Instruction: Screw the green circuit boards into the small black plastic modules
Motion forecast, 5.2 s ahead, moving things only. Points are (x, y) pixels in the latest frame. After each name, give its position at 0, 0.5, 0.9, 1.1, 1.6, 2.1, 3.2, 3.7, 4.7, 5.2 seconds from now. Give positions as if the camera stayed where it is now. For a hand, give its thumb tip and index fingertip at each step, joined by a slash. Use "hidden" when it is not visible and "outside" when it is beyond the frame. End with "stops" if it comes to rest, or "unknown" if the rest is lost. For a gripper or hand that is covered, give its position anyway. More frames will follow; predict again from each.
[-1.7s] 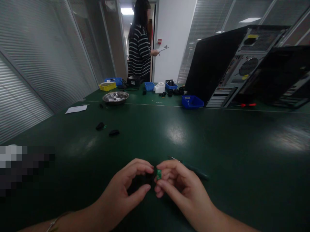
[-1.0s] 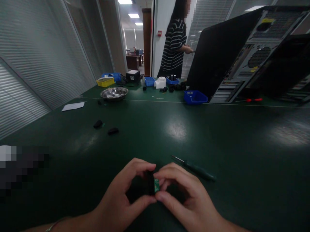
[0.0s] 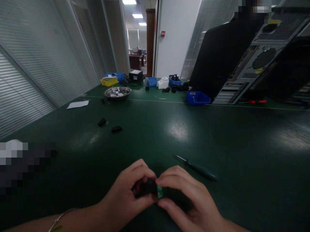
small green circuit board: (160, 191) (160, 181) (163, 179) (163, 182) (162, 181) (159, 184) (155, 177) (109, 136) (104, 136) (104, 136)
small black plastic module: (149, 188) (152, 183) (157, 182) (156, 181) (157, 178) (156, 182) (155, 179) (108, 137) (104, 138) (104, 138)
left hand: (156, 195)/(157, 188) (155, 196)/(165, 166) (159, 197)/(164, 161) (158, 196)/(164, 166) (157, 191)/(162, 166) (161, 198)/(160, 177) (156, 190)/(157, 171) (108, 141)/(109, 134) (108, 123)/(108, 120) unknown
right hand: (161, 202)/(155, 187) (163, 190)/(155, 178) (164, 187)/(158, 171) (164, 190)/(159, 176) (164, 189)/(159, 176) (163, 191)/(157, 183) (167, 192)/(160, 183) (180, 188)/(167, 190) (200, 186)/(188, 186) (199, 184)/(189, 185)

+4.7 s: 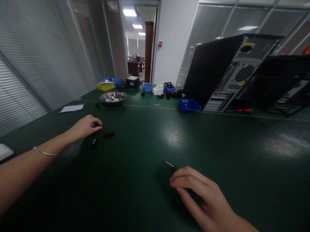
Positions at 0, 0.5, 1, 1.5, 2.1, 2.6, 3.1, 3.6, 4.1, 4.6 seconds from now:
small black plastic module: (108, 134) (108, 134) (108, 134) (108, 134) (106, 132) (120, 131) (159, 173) (156, 177) (156, 178) (153, 176)
green-handled screwdriver: (174, 169) (174, 169) (174, 169) (174, 169) (174, 169) (174, 169) (174, 169) (183, 173) (181, 170) (184, 166)
right hand: (181, 190)/(169, 190) (180, 188)/(170, 189) (180, 189)/(169, 191) (179, 189)/(169, 191) (190, 227)/(171, 224) unknown

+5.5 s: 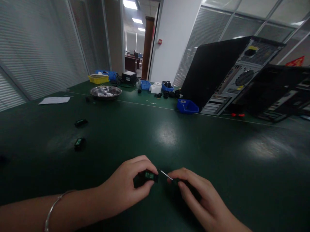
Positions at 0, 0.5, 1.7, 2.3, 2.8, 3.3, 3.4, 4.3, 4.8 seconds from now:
small black plastic module: (148, 177) (147, 183) (147, 183) (147, 190) (142, 177) (146, 181) (146, 183) stops
small green circuit board: (150, 175) (151, 183) (152, 181) (152, 188) (147, 176) (149, 179) (149, 182) stops
green-handled screwdriver: (181, 184) (178, 191) (178, 196) (174, 199) (164, 188) (165, 187) stops
left hand: (150, 182)/(159, 179) (153, 192)/(160, 182) (155, 188)/(163, 183) (156, 198)/(162, 192) (152, 181)/(157, 177) (155, 190)/(160, 182) (155, 193)/(160, 184) (157, 191)/(164, 182) (156, 189)/(165, 183)
right hand: (179, 187)/(168, 184) (171, 194)/(160, 189) (173, 196)/(161, 190) (168, 200)/(158, 195) (162, 189)/(156, 193) (163, 198)/(157, 184) (163, 195)/(157, 184) (167, 191)/(153, 186) (167, 190)/(154, 186)

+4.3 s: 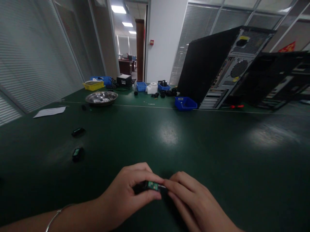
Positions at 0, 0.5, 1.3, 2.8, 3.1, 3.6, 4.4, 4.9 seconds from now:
small black plastic module: (149, 187) (151, 187) (154, 186) (152, 188) (153, 190) (151, 178) (156, 190) (152, 183)
small green circuit board: (153, 186) (154, 186) (154, 185) (155, 187) (156, 189) (157, 189) (158, 190) (152, 182)
green-handled screwdriver: (168, 189) (168, 188) (168, 188) (167, 192) (168, 195) (168, 190) (168, 196) (169, 186)
left hand: (161, 195)/(168, 184) (160, 193)/(169, 186) (163, 196)/(169, 186) (160, 196)/(169, 184) (162, 199)/(171, 188) (154, 180)/(167, 171) (160, 210)/(167, 192) (159, 196)/(166, 187)
right hand: (171, 194)/(157, 190) (171, 193)/(158, 189) (172, 193)/(159, 194) (171, 196)/(160, 201) (171, 200)/(166, 213) (172, 193)/(161, 196) (171, 199)/(162, 204) (173, 190)/(167, 198)

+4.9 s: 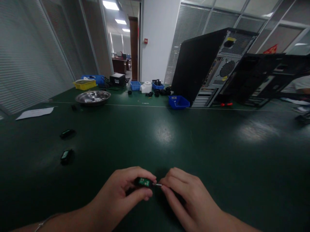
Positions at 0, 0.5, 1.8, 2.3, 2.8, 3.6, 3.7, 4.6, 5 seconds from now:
small black plastic module: (143, 183) (143, 191) (142, 191) (143, 190) (144, 189) (141, 191) (141, 194) (150, 190) (150, 190)
small green circuit board: (144, 182) (145, 192) (147, 190) (146, 188) (146, 187) (35, 180) (35, 180) (38, 181) (132, 207)
green-handled screwdriver: (160, 185) (159, 189) (158, 189) (160, 189) (159, 189) (162, 180) (161, 180) (171, 185) (174, 181)
left hand: (150, 195)/(157, 186) (152, 199)/(157, 191) (153, 198)/(160, 188) (154, 198)/(160, 188) (154, 198)/(160, 188) (151, 200)/(157, 187) (150, 205)/(156, 183) (38, 181)/(44, 179) (133, 199)/(128, 195)
right hand: (164, 189)/(158, 197) (164, 191)/(157, 199) (162, 193)/(152, 198) (163, 193)/(153, 196) (163, 195)/(152, 198) (164, 186)/(155, 185) (165, 187)/(155, 185) (168, 181)/(161, 182) (168, 197)/(156, 195)

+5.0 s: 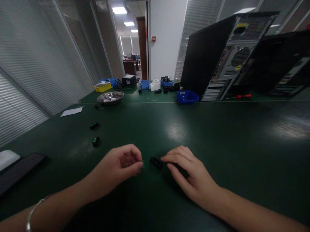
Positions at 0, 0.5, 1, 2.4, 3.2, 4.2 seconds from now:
small black plastic module: (156, 163) (156, 163) (154, 172) (157, 170) hidden hidden
small green circuit board: (142, 165) (166, 159) (164, 154) (160, 167) (161, 166) hidden
green-handled screwdriver: (177, 158) (179, 155) (182, 151) stops
left hand: (144, 165)/(140, 164) (163, 156)/(161, 160) (157, 175)/(165, 170) (155, 181)/(163, 166) (164, 178)/(162, 180) (167, 183)/(162, 185)
right hand: (170, 166)/(160, 163) (167, 167)/(163, 163) (169, 163)/(164, 156) (168, 175)/(162, 168) (170, 178)/(161, 170) (181, 151)/(174, 144)

